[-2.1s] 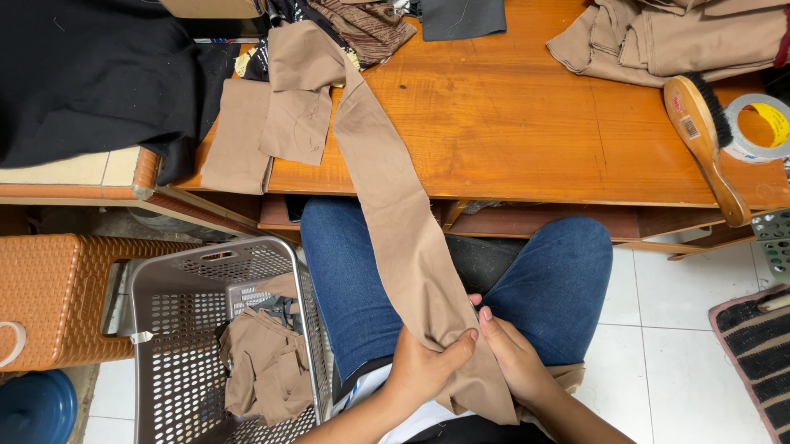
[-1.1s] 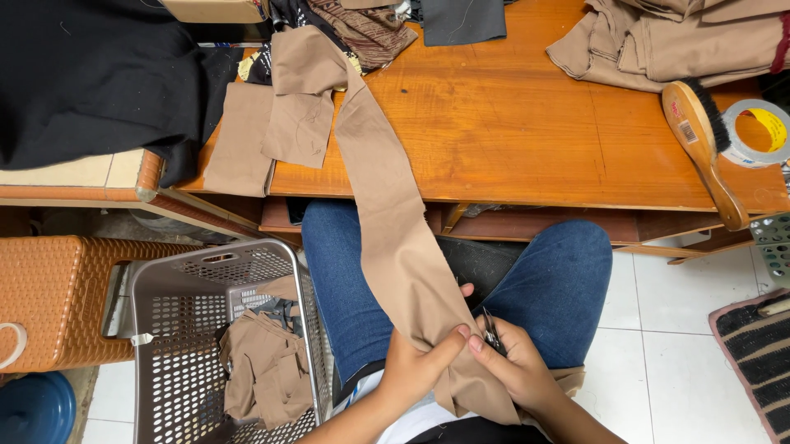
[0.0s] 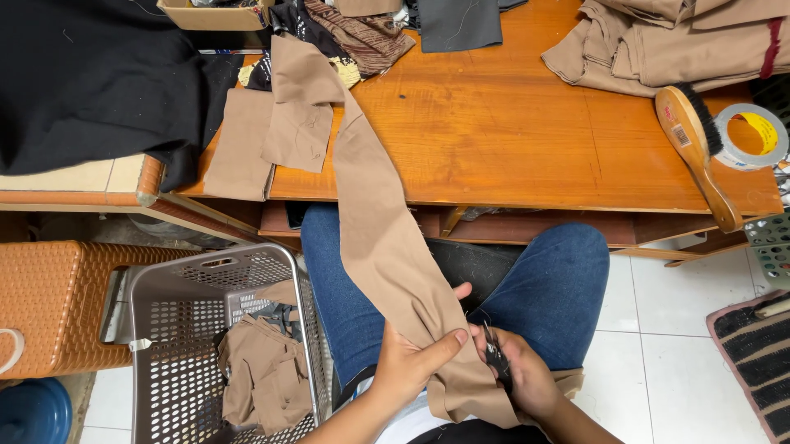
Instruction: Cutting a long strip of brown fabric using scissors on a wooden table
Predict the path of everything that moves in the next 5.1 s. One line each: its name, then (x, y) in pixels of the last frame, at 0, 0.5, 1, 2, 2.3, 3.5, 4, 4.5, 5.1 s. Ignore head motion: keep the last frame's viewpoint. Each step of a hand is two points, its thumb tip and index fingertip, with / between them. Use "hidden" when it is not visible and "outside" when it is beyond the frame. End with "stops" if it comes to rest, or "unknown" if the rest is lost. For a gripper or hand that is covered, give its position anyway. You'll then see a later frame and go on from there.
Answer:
long brown fabric strip: (380, 241) (382, 238) (386, 237) (392, 237) (393, 237) (394, 238) stops
small black thread scissors: (496, 355) (489, 353) (486, 350) (483, 347) (483, 347) (480, 344) stops
left hand: (464, 333)/(462, 296) (461, 331)/(463, 312) (468, 334)/(462, 321) (469, 334)/(466, 317) (470, 334)/(465, 317) (471, 338)/(464, 315) stops
right hand: (506, 343)/(479, 356) (497, 331)/(462, 329) (490, 333)/(456, 334) (484, 329)/(453, 342) (484, 328)/(447, 332) (484, 323)/(450, 326) (485, 323)/(452, 328) (484, 318)/(446, 312) (484, 319)/(450, 313)

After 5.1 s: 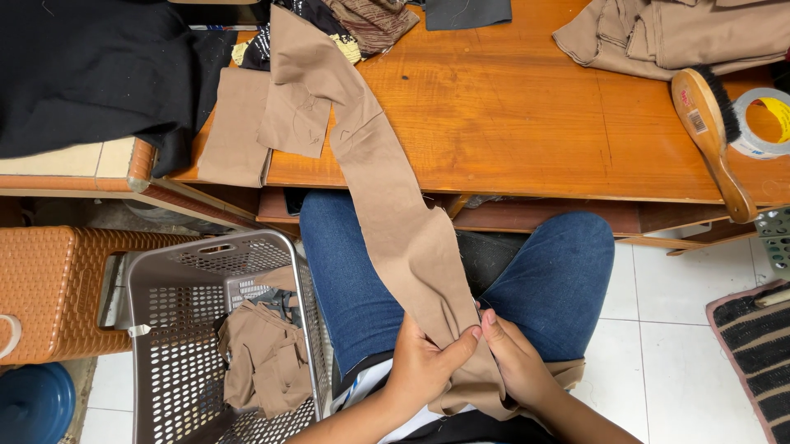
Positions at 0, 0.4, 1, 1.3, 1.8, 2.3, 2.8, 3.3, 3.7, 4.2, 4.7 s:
long brown fabric strip: (401, 228) (403, 228) (405, 228) (407, 228) (409, 226) (410, 226) (411, 226) (411, 226) (408, 227) (418, 227) (404, 219)
small black thread scissors: (485, 333) (484, 329) (488, 329) (486, 323) (486, 323) (486, 322) (486, 321) (487, 321) (487, 321) (503, 342) (510, 328)
left hand: (475, 330)/(465, 303) (469, 324)/(455, 297) (471, 325)/(457, 296) (473, 328)/(463, 298) (475, 329)/(464, 298) (474, 328)/(463, 297) (476, 330)/(462, 296) (477, 331)/(464, 296) (473, 328)/(457, 296) (410, 319)/(468, 285) (439, 274)/(468, 256)
right hand: (488, 312)/(453, 304) (486, 309)/(446, 301) (492, 308)/(458, 307) (491, 307)/(457, 302) (490, 306)/(453, 302) (489, 305)/(448, 302) (490, 302)/(453, 310) (489, 300)/(449, 302) (495, 306)/(462, 302) (482, 349)/(491, 358) (491, 328)/(497, 336)

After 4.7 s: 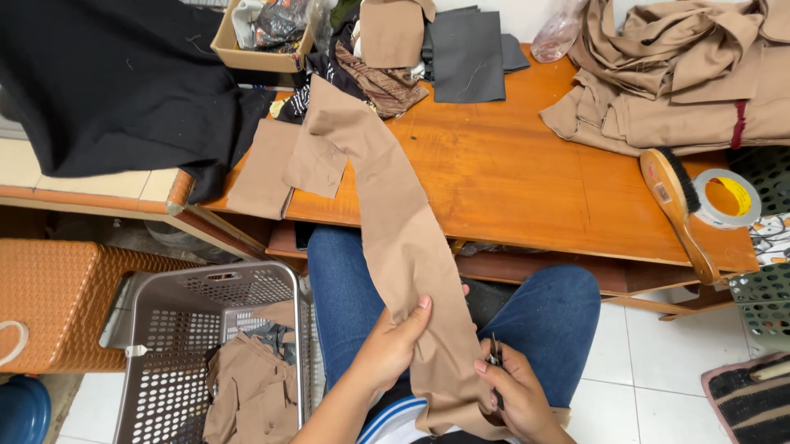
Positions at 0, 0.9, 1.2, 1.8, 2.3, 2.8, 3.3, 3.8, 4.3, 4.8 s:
small black thread scissors: (495, 361) (489, 386) (485, 385) (483, 383) (483, 382) (482, 379) (482, 378) (483, 374) (480, 363) (479, 361)
left hand: (432, 298)/(458, 287) (458, 356)/(422, 373) (458, 354)/(420, 375) (457, 352)/(421, 375) (458, 350)/(423, 376) (457, 348)/(459, 323) (458, 349)/(460, 324) (460, 350)/(434, 358) (464, 352)/(430, 368) (462, 352)/(434, 368)
right hand: (478, 360)/(483, 368) (490, 363)/(475, 388) (487, 362)/(466, 376) (484, 359)/(468, 386) (482, 358)/(463, 381) (483, 356)/(447, 363) (483, 356)/(448, 362) (488, 357)/(465, 373) (486, 352)/(452, 369) (485, 353)/(459, 377)

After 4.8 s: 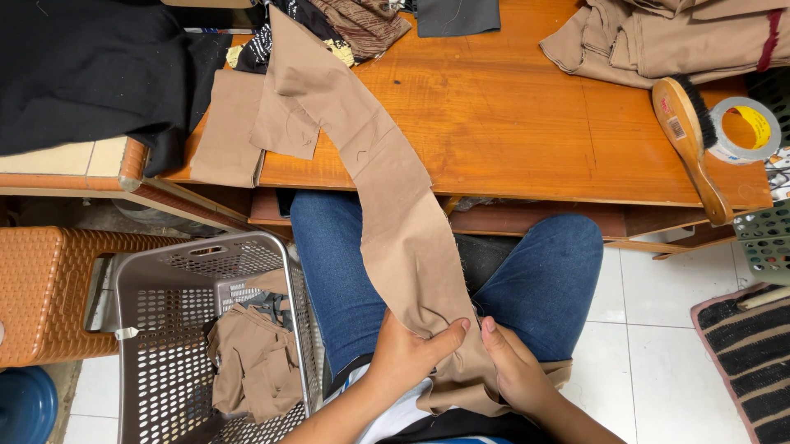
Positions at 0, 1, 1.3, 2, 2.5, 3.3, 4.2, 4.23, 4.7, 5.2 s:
left hand: (464, 323)/(434, 343) (468, 326)/(448, 334) (470, 326)/(449, 336) (467, 322)/(466, 317) (468, 325)/(460, 329) (469, 324)/(470, 317) (471, 328)/(464, 340) (471, 328)/(461, 343) (471, 329)/(471, 329) (473, 330)/(478, 304)
right hand: (487, 320)/(461, 346) (490, 317)/(457, 324) (490, 315)/(455, 315) (491, 313)/(459, 316) (491, 312)/(462, 312) (492, 312)/(458, 313) (492, 308)/(459, 316) (492, 307)/(458, 317) (491, 306)/(455, 310) (490, 306)/(456, 305)

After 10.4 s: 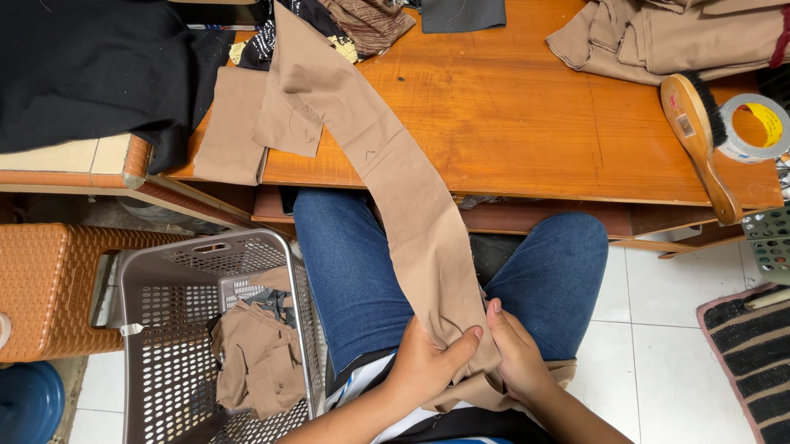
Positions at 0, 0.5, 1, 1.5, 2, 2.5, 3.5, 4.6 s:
long brown fabric strip: (423, 224) (424, 224) (424, 224) (414, 229) (385, 231) (365, 233) (376, 226) (376, 206)
small black thread scissors: (486, 306) (486, 305) (485, 304) (493, 318) (518, 325) (507, 340) (498, 319) (492, 290)
left hand: (478, 328)/(482, 298) (477, 328)/(482, 299) (477, 330)/(481, 297) (472, 326)/(471, 317) (391, 292)/(423, 229) (318, 208)/(368, 154) (441, 311)/(419, 172) (463, 291)/(468, 286)
right hand: (494, 302)/(460, 305) (494, 299)/(457, 297) (493, 298)/(455, 302) (506, 304)/(472, 304) (482, 335)/(512, 338) (489, 349)/(501, 347) (508, 295)/(483, 329) (503, 280)/(490, 317)

